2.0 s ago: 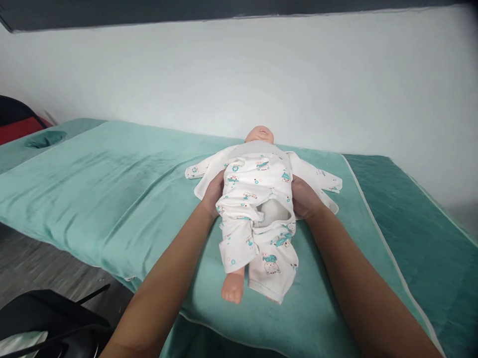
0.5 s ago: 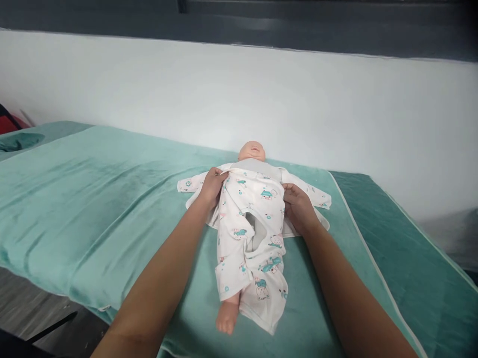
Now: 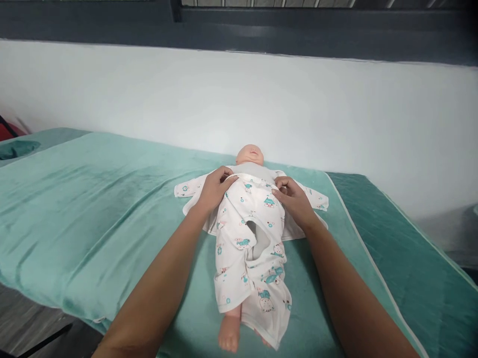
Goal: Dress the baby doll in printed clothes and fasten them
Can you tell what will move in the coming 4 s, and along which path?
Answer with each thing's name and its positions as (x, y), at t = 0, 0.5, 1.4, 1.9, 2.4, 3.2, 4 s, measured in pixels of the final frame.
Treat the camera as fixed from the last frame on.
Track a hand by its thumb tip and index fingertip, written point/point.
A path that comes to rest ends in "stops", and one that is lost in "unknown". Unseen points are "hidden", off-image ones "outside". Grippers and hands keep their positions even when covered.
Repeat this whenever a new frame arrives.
white printed baby pants: (252, 246) (252, 245) (249, 234) (248, 231) (255, 230) (257, 237) (262, 238)
left hand: (237, 178)/(234, 180) (241, 177)/(241, 180) (253, 185)/(247, 183) (240, 165)/(235, 170) (231, 166)/(226, 172) (225, 187)/(224, 193) (229, 195)/(237, 190)
right hand: (273, 191)/(278, 190) (272, 185)/(274, 192) (265, 191)/(268, 186) (266, 177)/(269, 185) (278, 171)/(279, 178) (273, 200)/(270, 195) (265, 195)/(264, 191)

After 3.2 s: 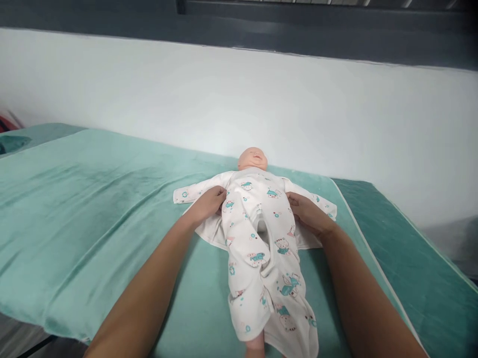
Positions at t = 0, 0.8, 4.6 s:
left hand: (229, 194)/(227, 200) (234, 203)/(242, 197) (242, 199)/(244, 195)
right hand: (281, 209)/(277, 204) (273, 205)/(272, 200) (280, 199)/(272, 198)

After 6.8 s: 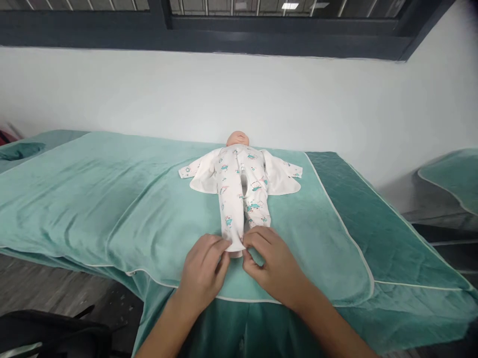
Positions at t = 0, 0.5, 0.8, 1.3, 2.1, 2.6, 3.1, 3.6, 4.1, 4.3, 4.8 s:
white printed baby pants: (242, 196) (242, 195) (242, 193) (244, 198) (242, 201) (242, 201) (244, 197) (242, 197) (239, 205) stops
left hand: (224, 251)/(233, 247) (236, 249)/(249, 239) (249, 242)/(257, 238) (252, 253)/(255, 255) (222, 259)/(225, 261) (213, 215)/(217, 212) (231, 193)/(232, 188) (227, 190)/(227, 190) (212, 200)/(216, 206) (199, 190)/(203, 188) (192, 184)/(191, 187)
right hand: (247, 252)/(242, 254) (268, 243)/(264, 231) (265, 238)/(261, 238) (277, 257)/(272, 257) (266, 262)/(269, 263) (274, 210)/(267, 200) (256, 194)/(252, 189) (256, 200)/(250, 193) (266, 205)/(262, 210) (287, 186)/(285, 184) (278, 160)/(280, 162)

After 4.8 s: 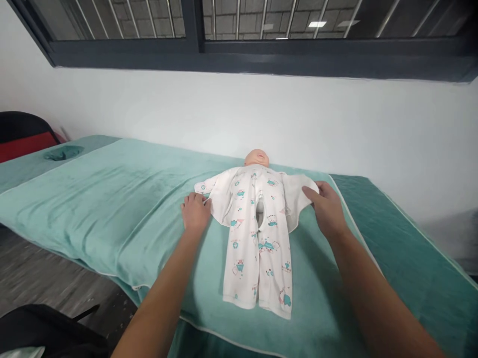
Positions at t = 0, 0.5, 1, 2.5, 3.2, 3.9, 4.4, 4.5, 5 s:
left hand: (208, 200)/(206, 202) (210, 189)/(207, 194) (263, 209)/(264, 206) (256, 165)/(257, 167) (257, 165)/(259, 166) (257, 163)/(258, 166) (257, 168)/(259, 167) stops
right hand: (305, 188)/(307, 189) (276, 171)/(277, 180) (266, 175)/(268, 177) (265, 171)/(261, 169) (267, 171)/(263, 170) (261, 167)/(257, 165) (260, 170)/(258, 169) (260, 170)/(258, 169) (264, 168)/(261, 170)

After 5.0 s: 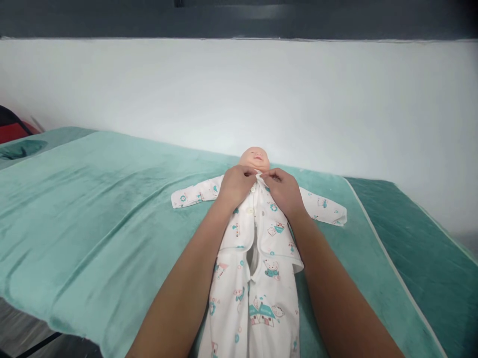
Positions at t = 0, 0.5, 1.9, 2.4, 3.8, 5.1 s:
left hand: (253, 178)/(260, 179) (249, 176)/(261, 175) (248, 176)/(258, 176) (247, 177)/(257, 178) (255, 191)/(250, 194) (263, 192)/(253, 195)
right hand: (265, 178)/(261, 179) (267, 180)/(259, 181) (272, 182)/(259, 182) (265, 186)/(256, 180) (266, 192)/(269, 200) (254, 201)/(257, 194)

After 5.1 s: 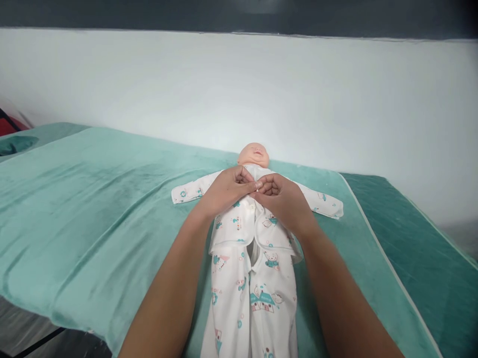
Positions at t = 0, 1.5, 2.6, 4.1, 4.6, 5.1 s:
left hand: (263, 186)/(253, 189) (253, 174)/(260, 170) (255, 182)/(253, 188) (252, 214)/(252, 215) (257, 208)/(249, 209) (262, 203)/(253, 204)
right hand: (253, 194)/(257, 189) (262, 182)/(257, 174) (253, 209)/(277, 221) (261, 197)/(265, 211) (258, 199)/(265, 212) (256, 196)/(266, 215)

